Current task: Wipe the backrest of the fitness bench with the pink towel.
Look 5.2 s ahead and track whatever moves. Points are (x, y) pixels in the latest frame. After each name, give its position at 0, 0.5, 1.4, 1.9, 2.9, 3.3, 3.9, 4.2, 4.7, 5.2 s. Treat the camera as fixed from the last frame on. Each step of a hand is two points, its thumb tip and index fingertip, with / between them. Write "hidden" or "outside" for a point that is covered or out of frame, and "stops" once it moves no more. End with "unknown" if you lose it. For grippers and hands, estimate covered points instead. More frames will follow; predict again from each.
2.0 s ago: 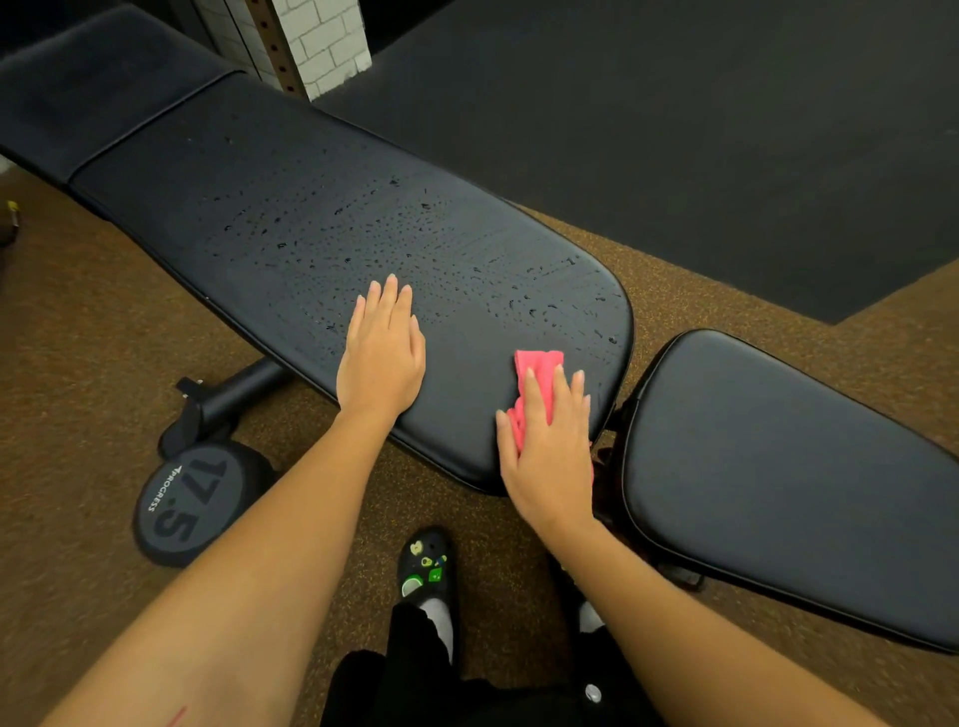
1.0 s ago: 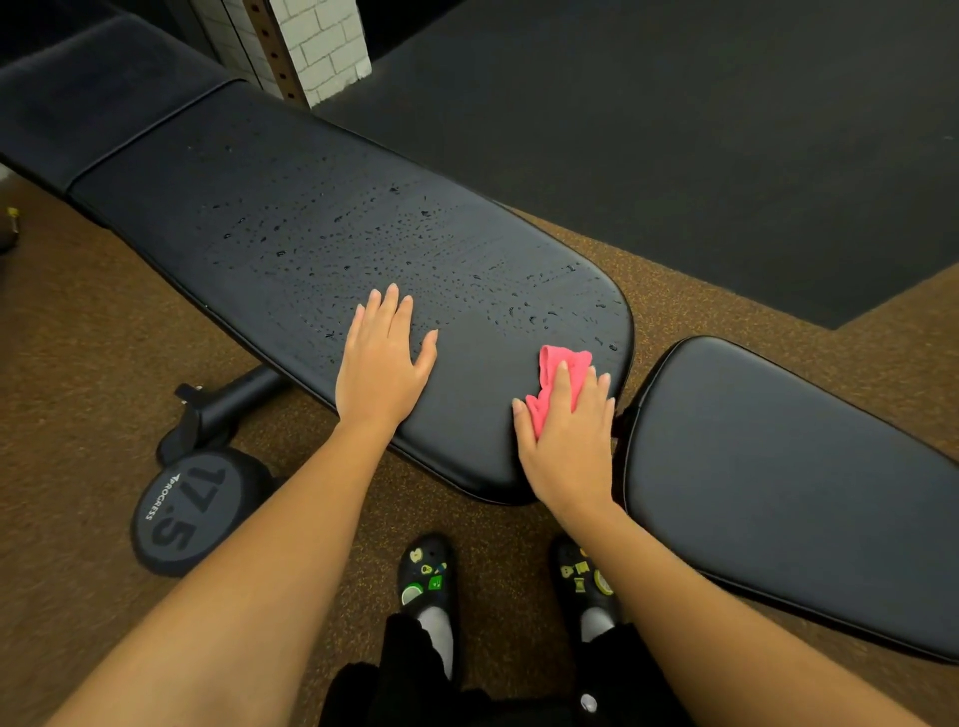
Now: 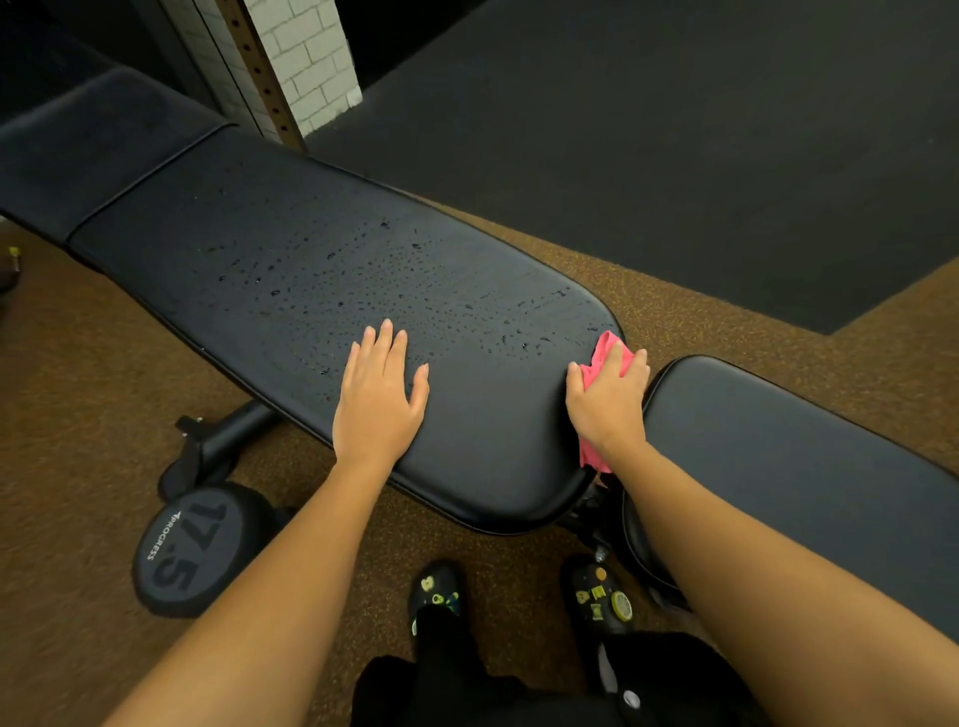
pink towel: (602, 390) (605, 381) (608, 372) (487, 343) (513, 328) (542, 322) (575, 326) (582, 338) (589, 350) (597, 352)
left hand: (420, 364)/(395, 327) (420, 366)/(395, 330) (420, 368)/(398, 335) (416, 325)/(399, 294) stops
right hand: (577, 362)/(622, 340) (578, 352)/(621, 330) (597, 350)/(621, 330) (450, 341)/(455, 295) (479, 317)/(499, 273) (515, 301)/(533, 262) (553, 299)/(580, 267) (563, 311)/(590, 280) (573, 321)/(609, 295) (580, 328)/(615, 303)

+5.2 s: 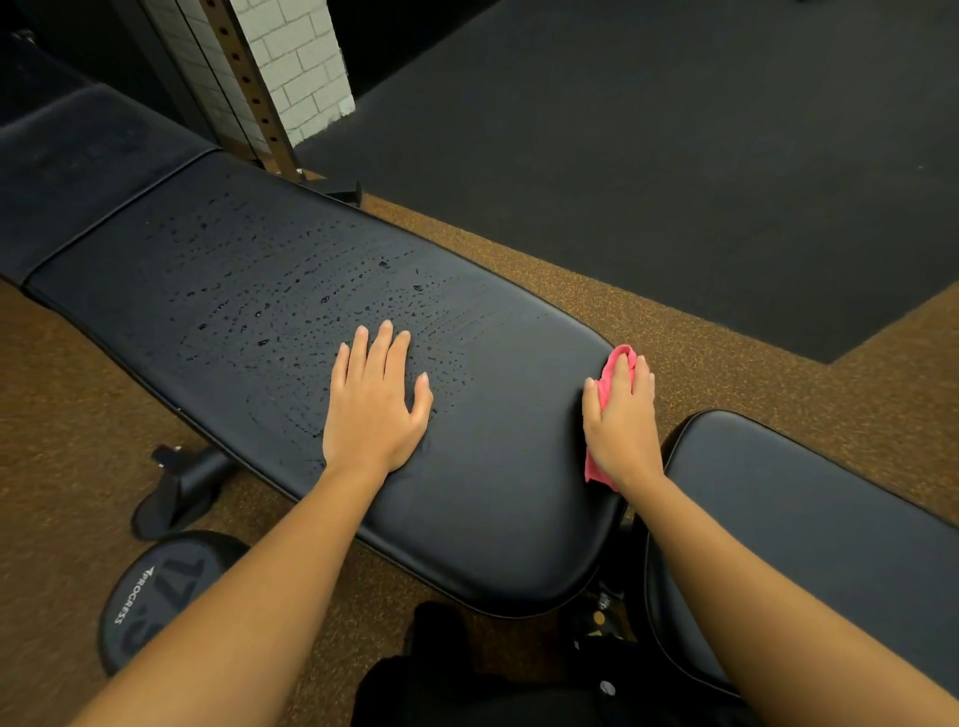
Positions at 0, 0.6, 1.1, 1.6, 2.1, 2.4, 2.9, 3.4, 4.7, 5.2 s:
pink towel: (610, 405) (589, 359) (468, 376) (355, 375) (362, 383) (384, 429) (405, 457) (378, 427) (362, 449) (358, 467)
left hand: (423, 375)/(399, 337) (426, 383)/(417, 355) (517, 379)/(465, 332) (377, 387)/(369, 339) (408, 400)/(400, 353) (432, 458)/(424, 418) (438, 492)/(444, 438) (413, 459)/(413, 407) (386, 482)/(390, 431) (391, 498)/(393, 443)
right hand: (592, 380)/(629, 351) (608, 296)/(614, 291) (531, 320)/(428, 353) (477, 371)/(479, 348) (486, 401)/(504, 358) stops

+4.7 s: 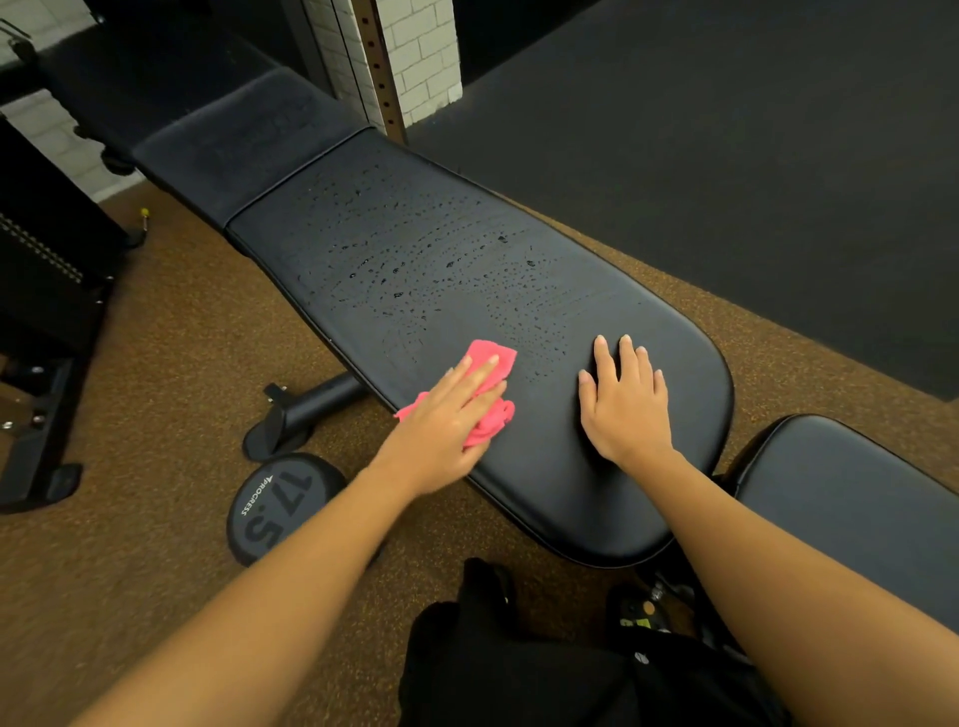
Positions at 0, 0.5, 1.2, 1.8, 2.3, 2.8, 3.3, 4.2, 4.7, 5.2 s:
pink towel: (472, 397) (468, 411) (528, 356) (529, 324) (554, 342) (530, 299) (549, 279) (607, 313) (628, 313) (627, 299)
left hand: (491, 428)/(496, 386) (493, 442)/(498, 397) (549, 382)/(556, 342) (546, 345)/(557, 305) (577, 368)/(588, 327) (560, 319)/(556, 279) (577, 297)/(574, 262) (631, 334)/(639, 305) (658, 335)/(664, 311) (662, 313)/(658, 285)
right hand: (586, 372)/(605, 337) (586, 374)/(605, 338) (586, 373)/(601, 351) (587, 374)/(602, 354) (592, 373)/(601, 350) (611, 375)/(623, 337) (635, 375)/(652, 342) (631, 376)/(652, 345) (643, 375)/(663, 341) (656, 377)/(675, 340)

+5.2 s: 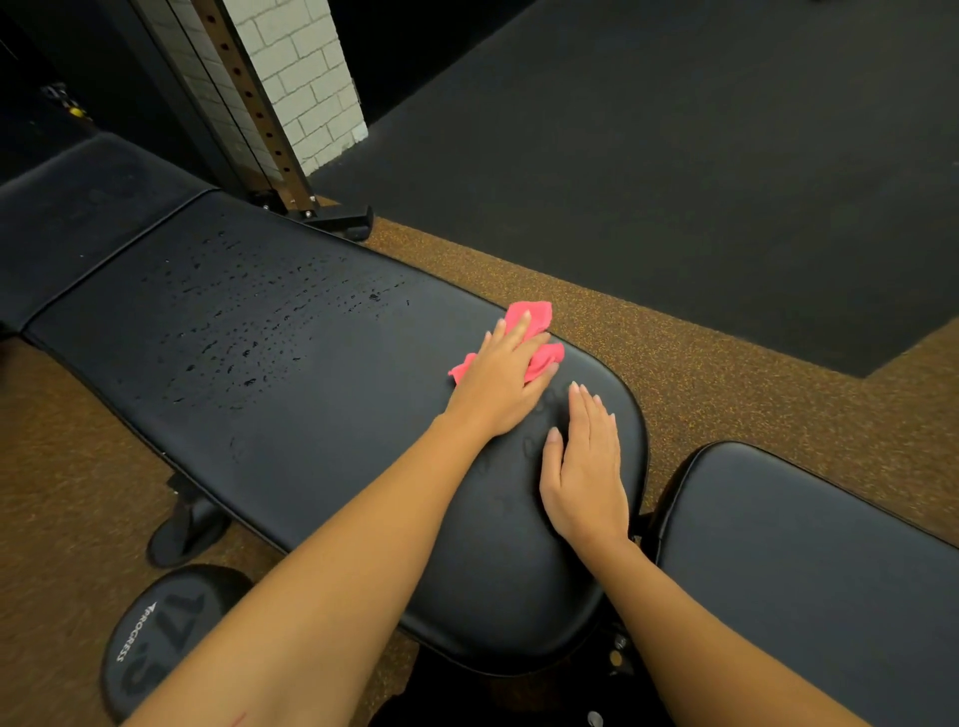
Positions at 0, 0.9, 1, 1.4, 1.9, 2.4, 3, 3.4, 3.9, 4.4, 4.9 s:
pink towel: (515, 346) (594, 456) (576, 436) (427, 462) (443, 441) (230, 431) (207, 385) (182, 412) (154, 410) (139, 387) (129, 368)
left hand: (552, 358)/(547, 326) (281, 402)/(299, 371) (230, 400)/(251, 371) (151, 403)/(178, 376) (56, 419)/(69, 389) (27, 373)/(30, 343) (71, 293)/(49, 261) (54, 285)/(29, 250) (54, 290)/(38, 255) (65, 297)/(39, 253) (64, 293)/(37, 251)
right hand: (555, 431)/(573, 384) (579, 433)/(614, 404) (557, 414)/(596, 387) (404, 477)/(419, 422) (444, 377)/(462, 355) (160, 430)/(191, 377) (146, 388)/(196, 327) (133, 420)/(178, 356) (106, 441)/(140, 371) (87, 408)/(126, 343) (66, 382)/(117, 320)

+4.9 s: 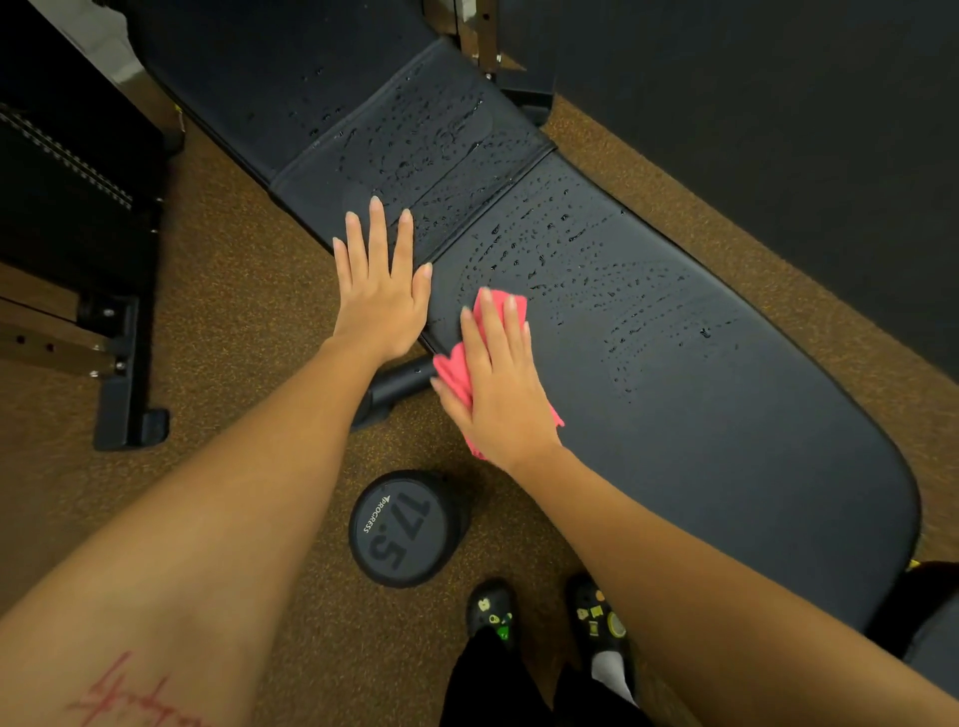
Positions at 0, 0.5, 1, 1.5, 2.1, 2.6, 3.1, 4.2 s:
pink towel: (489, 367) (496, 347) (529, 379) (565, 344) (574, 338) (613, 319) (619, 349) (680, 345)
left hand: (423, 264)/(399, 209) (424, 266)/(400, 209) (423, 265)/(395, 211) (503, 245)/(488, 196) (501, 253)/(486, 207) stops
right hand: (440, 371)/(474, 309) (451, 338)/(487, 285) (501, 361)/(524, 319) (532, 317)/(557, 276) (536, 320)/(569, 276) (575, 295)/(626, 254) (586, 325)/(631, 280) (650, 318)/(701, 283)

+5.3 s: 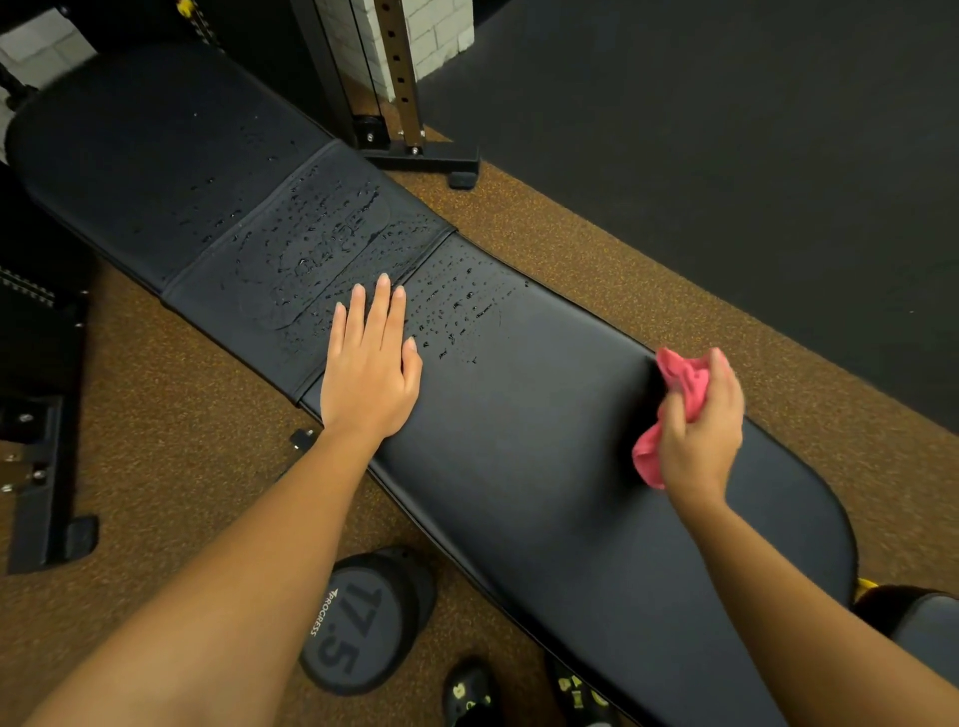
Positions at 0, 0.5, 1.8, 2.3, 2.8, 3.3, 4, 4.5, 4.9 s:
pink towel: (671, 414) (549, 413) (350, 313) (312, 290) (366, 383) (349, 344) (374, 346) (392, 328) (395, 359)
left hand: (407, 339)/(392, 291) (407, 342)/(391, 293) (378, 249)/(372, 221) (324, 229)/(311, 284) (425, 386)/(413, 337) (402, 312)/(387, 273) (425, 327)/(415, 282) (436, 312)/(433, 274) (440, 348)/(445, 298)
right hand: (680, 389)/(716, 350) (520, 403)/(541, 343) (411, 210)/(352, 231) (455, 230)/(428, 234) (497, 278)/(516, 261) stops

